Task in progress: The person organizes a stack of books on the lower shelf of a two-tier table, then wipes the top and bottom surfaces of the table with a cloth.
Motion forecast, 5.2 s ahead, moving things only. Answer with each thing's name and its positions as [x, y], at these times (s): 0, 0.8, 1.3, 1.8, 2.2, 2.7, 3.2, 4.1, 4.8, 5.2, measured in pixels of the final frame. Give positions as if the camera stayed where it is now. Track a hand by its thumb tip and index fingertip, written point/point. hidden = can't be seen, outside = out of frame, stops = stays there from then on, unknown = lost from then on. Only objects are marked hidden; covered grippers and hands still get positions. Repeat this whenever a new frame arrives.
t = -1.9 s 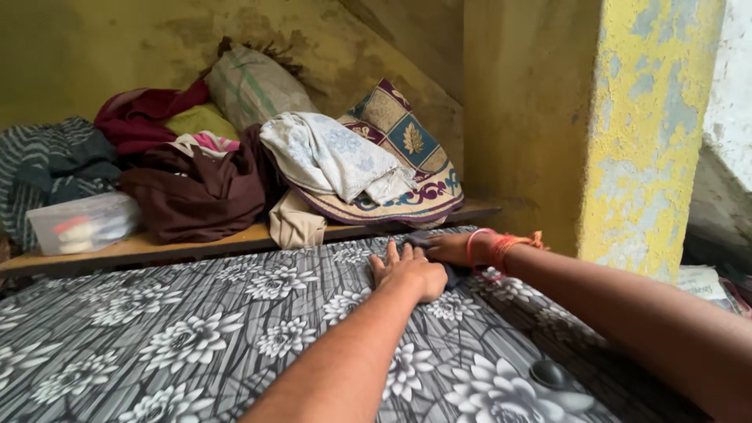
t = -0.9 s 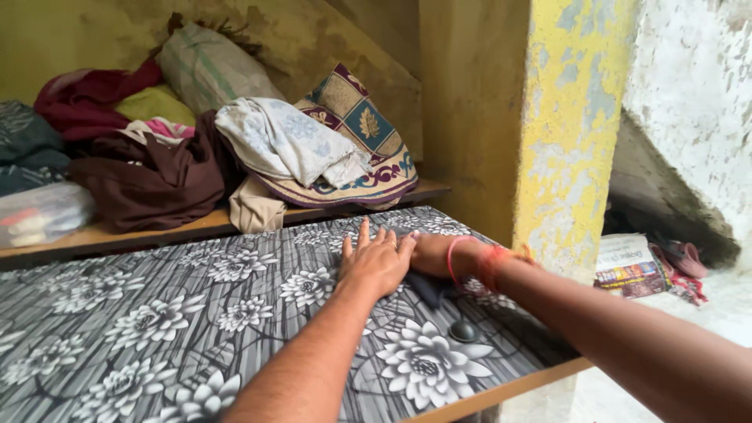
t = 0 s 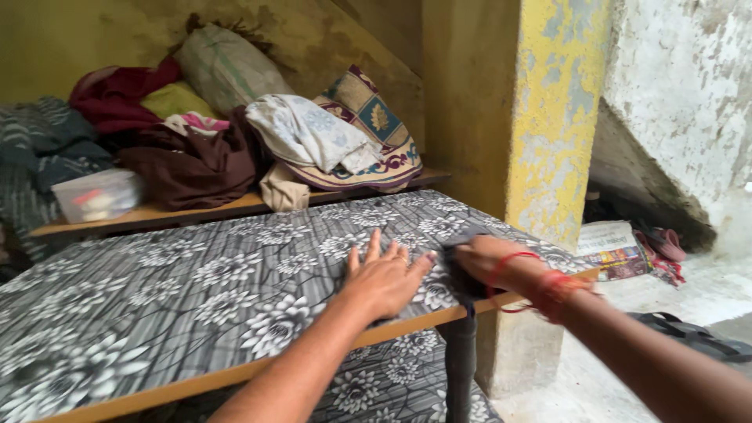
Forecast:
dark grey wiping cloth: [465, 273] [268, 303] [296, 255] [193, 335] [276, 258] [156, 299] [142, 331] [182, 317] [331, 328] [372, 277]
left hand: [428, 253]/[399, 242] [240, 262]/[220, 258] [194, 265]/[180, 264] [160, 238]/[144, 247] [128, 276]/[109, 269] [114, 248]/[103, 252] [80, 249]/[72, 249] [115, 283]/[102, 278] [300, 268]/[272, 260] [344, 246]/[316, 240]
right hand: [457, 253]/[472, 273] [233, 278]/[247, 264] [276, 252]/[294, 247] [145, 330]/[143, 317] [251, 256]/[263, 254] [126, 288]/[135, 281] [90, 315]/[73, 303] [167, 308]/[177, 283] [301, 296]/[303, 277] [352, 256]/[351, 248]

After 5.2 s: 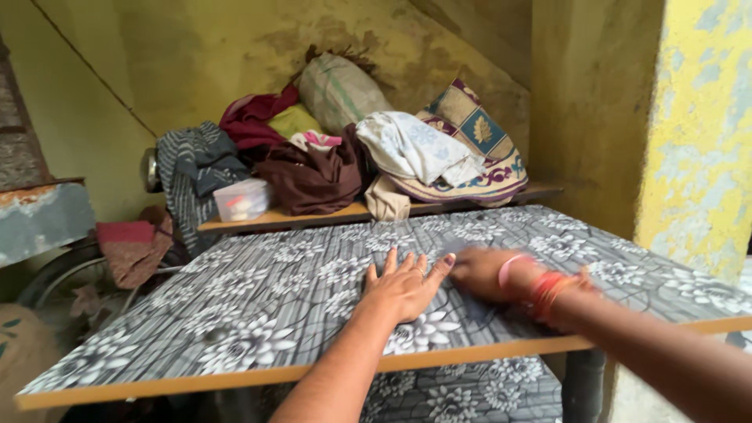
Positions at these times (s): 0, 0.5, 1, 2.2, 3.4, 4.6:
dark grey wiping cloth: [472, 294] [477, 276] [516, 253] [552, 296] [436, 301] [379, 260]
left hand: [450, 262]/[419, 253] [475, 244]/[451, 234] [478, 237]/[458, 228] [512, 247]/[491, 233] [426, 253]/[407, 254] [318, 255]/[294, 247]
right hand: [453, 272]/[451, 263] [471, 258]/[466, 246] [507, 242]/[514, 233] [537, 276]/[524, 258] [433, 281]/[424, 266] [370, 262]/[389, 263]

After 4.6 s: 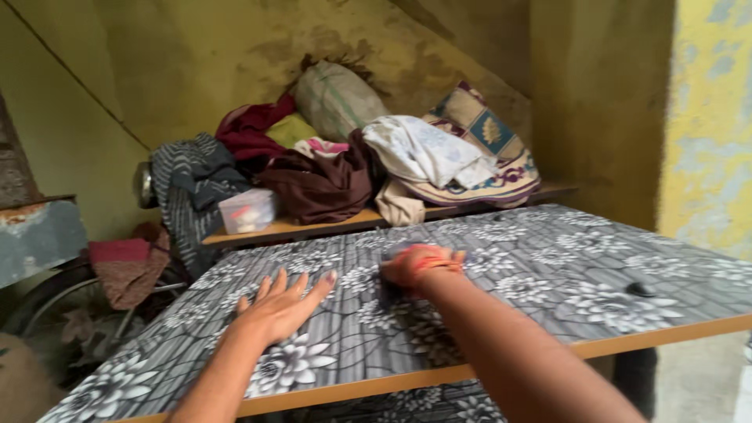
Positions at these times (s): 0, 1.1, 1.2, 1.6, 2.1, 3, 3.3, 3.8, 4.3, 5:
dark grey wiping cloth: [392, 277] [280, 323] [268, 342] [280, 368] [384, 348] [519, 304] [500, 272] [557, 255] [620, 290] [627, 309]
left hand: [330, 279]/[301, 269] [261, 273]/[250, 268] [259, 273]/[249, 265] [257, 302]/[243, 278] [364, 292]/[338, 280] [517, 251]/[477, 249] [512, 245]/[474, 239] [520, 252]/[480, 242] [579, 261]/[535, 247] [635, 292]/[569, 268]
right hand: [384, 281]/[402, 280] [247, 302]/[249, 291] [228, 316]/[229, 303] [261, 361]/[254, 334] [369, 320]/[367, 296] [506, 276]/[506, 272] [492, 253]/[486, 248] [547, 254]/[553, 252] [601, 272]/[592, 253] [624, 290]/[633, 283]

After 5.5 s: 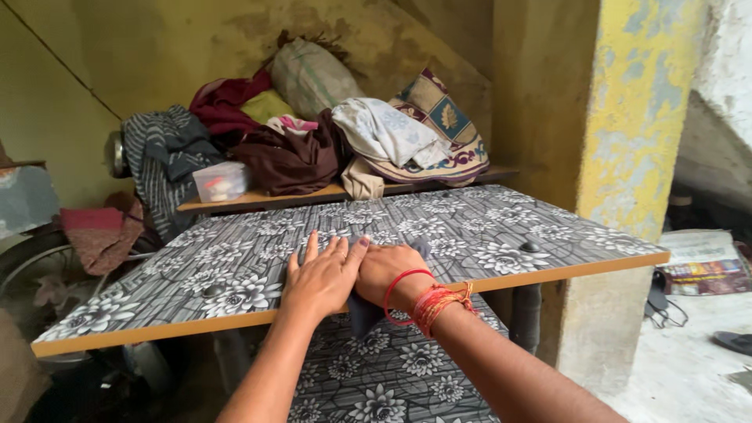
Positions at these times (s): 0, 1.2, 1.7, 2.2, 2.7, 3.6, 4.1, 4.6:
dark grey wiping cloth: [369, 303] [367, 261] [371, 393] [341, 370] [382, 356] [366, 380] [379, 396] [403, 377]
left hand: [364, 244]/[342, 238] [334, 281]/[308, 250] [365, 365]/[372, 374] [329, 355]/[337, 356] [367, 386]/[363, 367] [358, 399]/[347, 371] [384, 407]/[352, 375] [387, 412]/[353, 375]
right hand: [358, 268]/[366, 267] [338, 275]/[345, 268] [367, 392]/[363, 358] [342, 384]/[373, 349] [413, 325]/[413, 320] [361, 402]/[361, 368] [363, 410]/[366, 372] [399, 364]/[414, 345]

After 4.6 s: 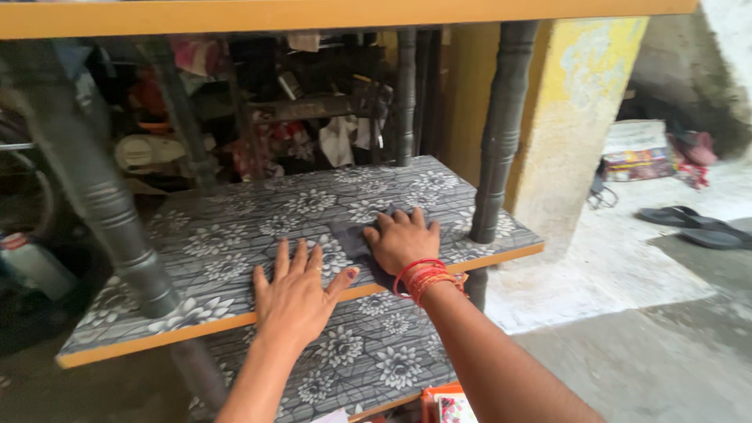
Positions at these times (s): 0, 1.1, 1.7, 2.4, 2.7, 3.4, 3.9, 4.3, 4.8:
dark grey wiping cloth: [367, 247] [313, 227] [335, 242] [337, 251] [386, 252] [422, 232] [340, 229] [371, 234] [331, 221]
left hand: [353, 272]/[313, 246] [347, 243]/[304, 234] [320, 247]/[311, 234] [315, 259]/[317, 223] [349, 253]/[320, 226] [356, 254]/[318, 234] [360, 260]/[316, 227] [353, 250]/[310, 216] [353, 248]/[310, 217]
right hand: [363, 232]/[378, 217] [321, 226]/[323, 205] [322, 256]/[328, 235] [327, 253]/[332, 226] [380, 231]/[385, 210] [394, 230]/[413, 216] [324, 240]/[331, 219] [375, 239]/[397, 232] [324, 229]/[338, 221]

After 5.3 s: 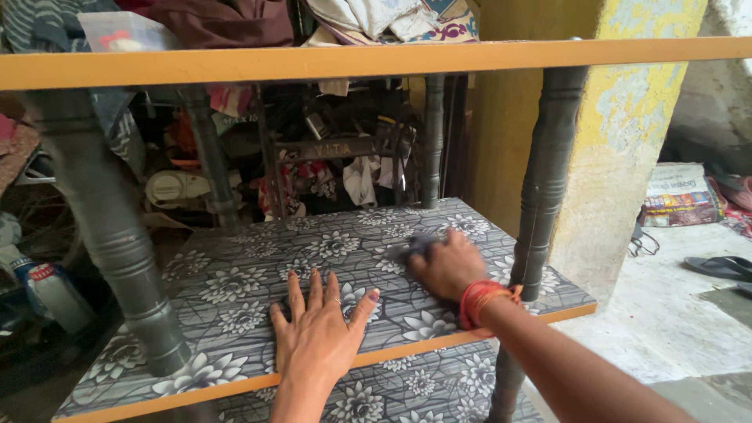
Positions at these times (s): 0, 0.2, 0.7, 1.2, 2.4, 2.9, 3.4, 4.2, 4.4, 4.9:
dark grey wiping cloth: [423, 249] [427, 239] [336, 272] [407, 249] [406, 253] [330, 295] [360, 248] [426, 275] [454, 271] [398, 273]
left hand: [372, 294]/[326, 276] [374, 297]/[325, 279] [359, 274]/[308, 263] [338, 307]/[295, 270] [346, 306]/[299, 285] [346, 300]/[297, 267] [347, 297]/[295, 270] [341, 310]/[304, 275] [351, 312]/[311, 276] [389, 305]/[347, 271]
right hand: [413, 257]/[436, 257] [409, 245]/[432, 240] [328, 292]/[326, 261] [384, 262]/[395, 241] [399, 257]/[422, 245] [322, 326]/[329, 292] [349, 262]/[376, 255] [408, 285]/[441, 264] [429, 281]/[469, 261] [397, 293]/[413, 270]

